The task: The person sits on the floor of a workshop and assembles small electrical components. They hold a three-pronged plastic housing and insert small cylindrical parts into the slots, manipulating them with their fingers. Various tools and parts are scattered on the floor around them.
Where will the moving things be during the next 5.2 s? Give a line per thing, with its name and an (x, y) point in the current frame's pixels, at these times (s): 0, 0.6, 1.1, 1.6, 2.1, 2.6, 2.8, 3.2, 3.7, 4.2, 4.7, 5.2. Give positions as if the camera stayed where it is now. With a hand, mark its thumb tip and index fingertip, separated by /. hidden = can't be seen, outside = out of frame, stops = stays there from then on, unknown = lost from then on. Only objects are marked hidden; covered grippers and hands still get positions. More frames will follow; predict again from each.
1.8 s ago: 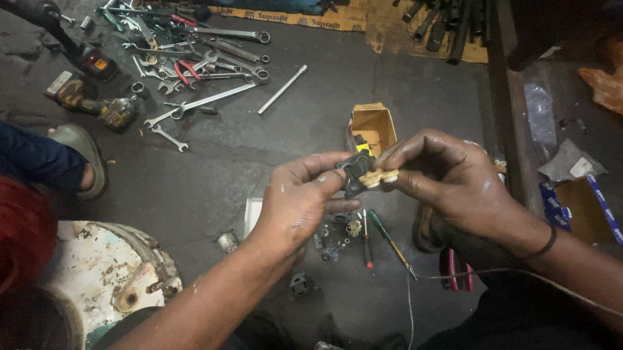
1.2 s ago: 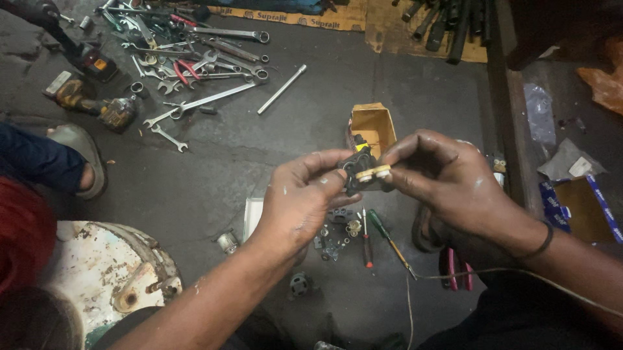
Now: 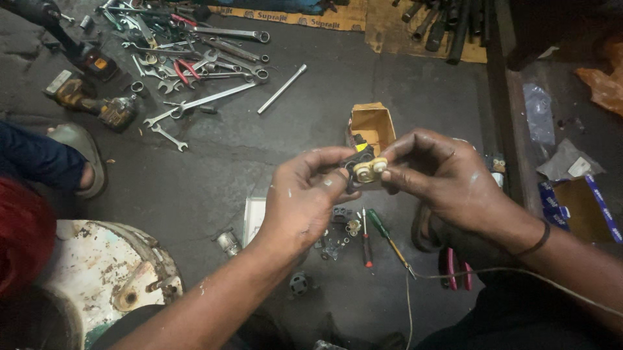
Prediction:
black plastic pump housing: (358, 169) (361, 171) (359, 174) (357, 187) (356, 184) (361, 182) (361, 182) (363, 183) (362, 184) (362, 187) (362, 193) (366, 198)
cream three-lobed diaphragm: (370, 170) (369, 172) (368, 175) (366, 191) (363, 187) (369, 185) (370, 185) (372, 187) (371, 188) (374, 190) (379, 185) (388, 174)
left hand: (347, 169)/(354, 156) (351, 172)/(356, 158) (349, 174)/(358, 160) (353, 183)/(359, 177) (347, 181)/(352, 174) (351, 187)/(353, 180) (353, 185)/(353, 175) (353, 187)/(354, 175) (348, 186)/(352, 176) (345, 184)/(352, 173) (347, 180)/(351, 176) (353, 189)/(356, 177)
right hand: (388, 174)/(386, 165) (387, 179)/(387, 157) (386, 184)/(388, 168) (382, 189)/(383, 178) (371, 204)/(367, 183) (364, 198)/(377, 175) (363, 197)/(380, 172) (365, 200)/(383, 175) (371, 204)/(377, 168) (375, 203)/(382, 180) (387, 193)/(387, 172) (392, 183)/(388, 162)

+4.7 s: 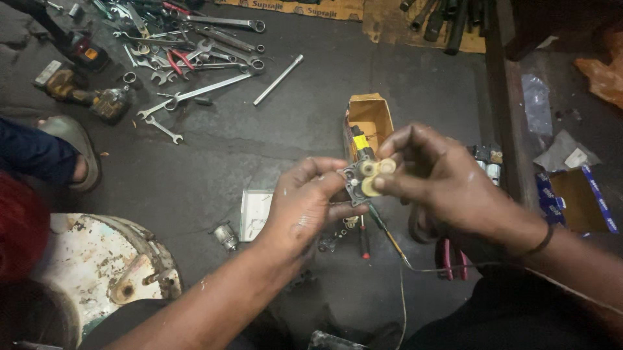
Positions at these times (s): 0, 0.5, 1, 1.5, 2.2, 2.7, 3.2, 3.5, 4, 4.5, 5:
black plastic pump housing: (358, 184) (363, 190) (358, 188) (357, 188) (357, 186) (359, 181) (365, 181) (367, 182) (375, 172) (364, 174) (373, 165)
cream three-lobed diaphragm: (376, 176) (385, 165) (372, 187) (369, 188) (367, 186) (366, 183) (367, 184) (369, 184) (377, 177) (365, 175) (373, 166)
left hand: (343, 171)/(347, 167) (349, 180)/(353, 168) (344, 178)/(349, 166) (348, 178)/(353, 167) (351, 182)/(353, 169) (361, 193)/(357, 170) (362, 187)/(357, 164) (364, 193)/(366, 166) (373, 194)/(371, 174) (364, 184)/(360, 182) (369, 183)/(366, 185)
right hand: (384, 184)/(384, 163) (389, 174)/(385, 153) (381, 191)/(373, 172) (377, 192)/(370, 174) (373, 193)/(377, 174) (374, 189)/(377, 171) (385, 184)/(377, 160) (382, 187)/(368, 170) (391, 179)/(382, 165) (378, 193)/(365, 168) (387, 186)/(377, 164)

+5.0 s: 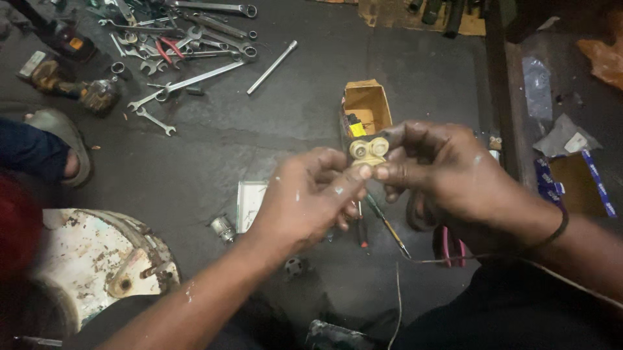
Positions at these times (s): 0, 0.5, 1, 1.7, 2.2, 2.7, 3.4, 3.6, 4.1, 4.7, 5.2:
black plastic pump housing: (369, 154) (364, 155) (362, 155) (369, 161) (375, 161) (373, 165) (365, 166) (364, 169) (362, 165) (363, 157) (362, 155)
cream three-lobed diaphragm: (369, 155) (365, 156) (363, 156) (369, 162) (376, 164) (373, 170) (364, 174) (363, 176) (362, 173) (364, 168) (363, 166)
left hand: (365, 173)/(362, 175) (360, 176)/(353, 197) (362, 177)/(356, 196) (359, 168)/(357, 203) (367, 176)/(353, 210) (364, 170)/(366, 165) (355, 182)/(347, 170) (354, 183)/(347, 173) (347, 176)/(341, 166) (354, 165)/(349, 156) (352, 166)/(352, 151)
right hand: (383, 175)/(373, 153) (389, 175)/(372, 152) (380, 170)/(370, 160) (389, 171)/(380, 172) (395, 157)/(378, 157) (391, 171)/(372, 158) (376, 182)/(358, 168) (376, 184)/(363, 174) (380, 183)/(361, 166) (384, 170)/(366, 159) (382, 169)/(364, 152)

